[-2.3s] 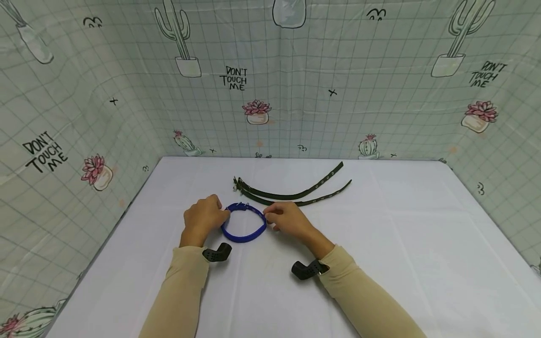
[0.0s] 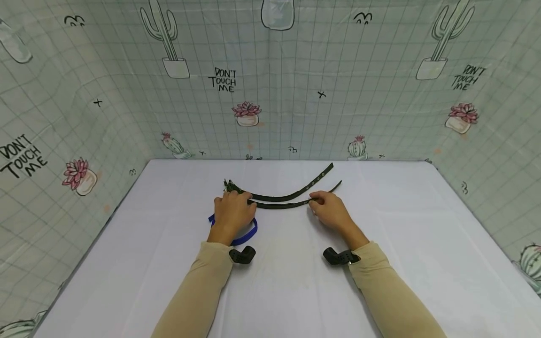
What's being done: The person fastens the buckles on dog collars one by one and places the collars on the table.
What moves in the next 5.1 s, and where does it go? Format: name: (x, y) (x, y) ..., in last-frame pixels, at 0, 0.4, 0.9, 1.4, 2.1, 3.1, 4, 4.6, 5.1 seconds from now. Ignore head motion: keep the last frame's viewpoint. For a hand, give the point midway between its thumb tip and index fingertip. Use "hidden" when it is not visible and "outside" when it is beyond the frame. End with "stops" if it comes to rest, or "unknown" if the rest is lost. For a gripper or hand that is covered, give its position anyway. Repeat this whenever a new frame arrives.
dark green dog collar: (281, 207) (281, 206) (281, 207) (281, 213) (282, 216) (280, 248) (282, 240) (286, 238) (288, 241)
left hand: (256, 199) (257, 199) (257, 198) (257, 196) (251, 181) (254, 181) (255, 180) (266, 182) (273, 183)
right hand: (310, 198) (310, 200) (310, 200) (307, 200) (317, 187) (311, 183) (301, 181) (299, 185) (291, 191)

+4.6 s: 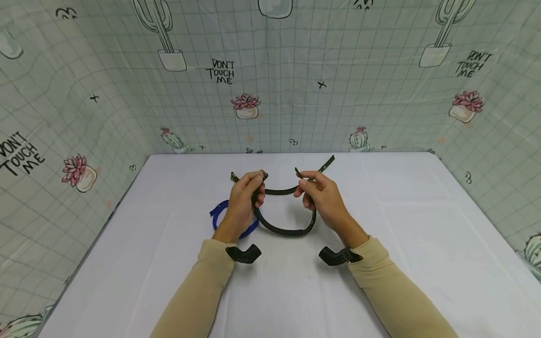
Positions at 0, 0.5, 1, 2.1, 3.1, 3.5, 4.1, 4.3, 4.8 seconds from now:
dark green dog collar: (287, 232) (289, 235) (291, 238) (294, 237) (289, 231) (288, 221) (289, 215) (290, 220) (291, 229)
left hand: (266, 176) (274, 177) (281, 180) (293, 191) (294, 191) stops
right hand: (299, 179) (292, 185) (289, 190) (290, 185) (290, 186) (296, 180) (300, 178) (297, 178) (293, 182)

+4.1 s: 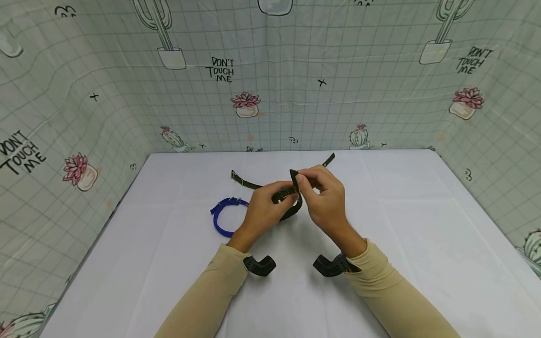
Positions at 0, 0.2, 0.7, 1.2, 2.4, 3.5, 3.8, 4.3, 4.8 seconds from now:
dark green dog collar: (289, 213) (290, 218) (291, 227) (287, 236) (287, 234) (286, 223) (285, 218) stops
left hand: (298, 190) (298, 190) (298, 189) (296, 188) (296, 194) (289, 182) stops

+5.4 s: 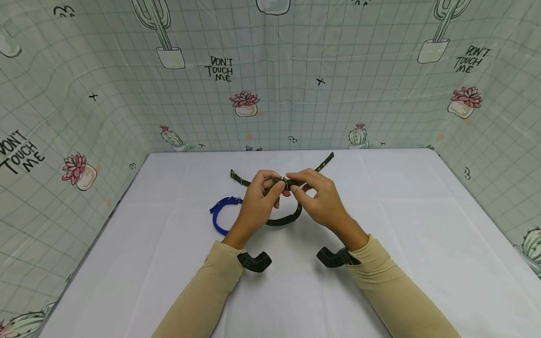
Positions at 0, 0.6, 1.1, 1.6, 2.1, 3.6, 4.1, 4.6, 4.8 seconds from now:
dark green dog collar: (285, 221) (293, 227) (293, 227) (292, 225) (294, 223) (296, 226) (295, 228) (292, 227) (292, 225)
left hand: (285, 181) (283, 178) (279, 174) (273, 172) (282, 179) (295, 185) stops

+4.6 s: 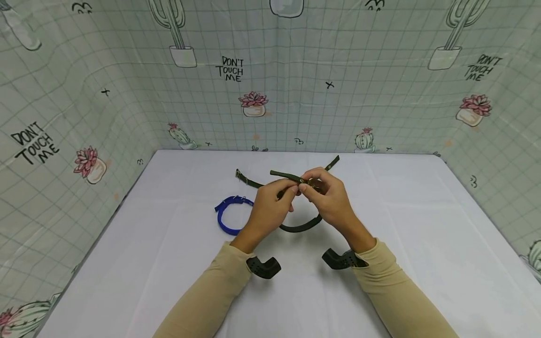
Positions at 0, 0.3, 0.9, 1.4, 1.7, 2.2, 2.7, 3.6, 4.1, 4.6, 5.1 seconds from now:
dark green dog collar: (298, 228) (298, 226) (296, 222) (297, 220) (301, 217) (298, 220) (296, 228) stops
right hand: (302, 184) (303, 185) (302, 184) (308, 180) (314, 176) (308, 178) (308, 177) (313, 189) (312, 190) (307, 190) (307, 190)

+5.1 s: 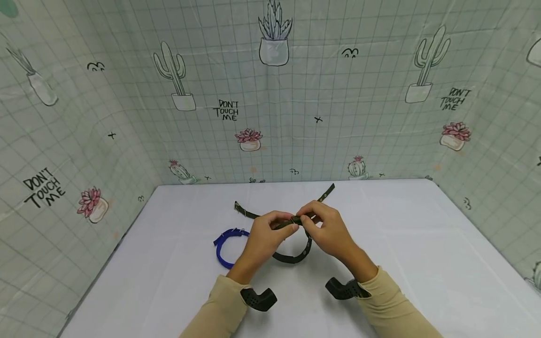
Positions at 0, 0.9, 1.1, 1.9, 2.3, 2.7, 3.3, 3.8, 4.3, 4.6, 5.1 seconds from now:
left hand: (299, 221) (298, 218) (298, 217) (290, 212) (292, 212) (288, 211) (292, 212) (290, 211) (278, 210) (276, 212) (277, 220)
right hand: (301, 216) (303, 217) (300, 217) (295, 212) (294, 212) (295, 210) (298, 208) (299, 205) (296, 211) (293, 217) (296, 220)

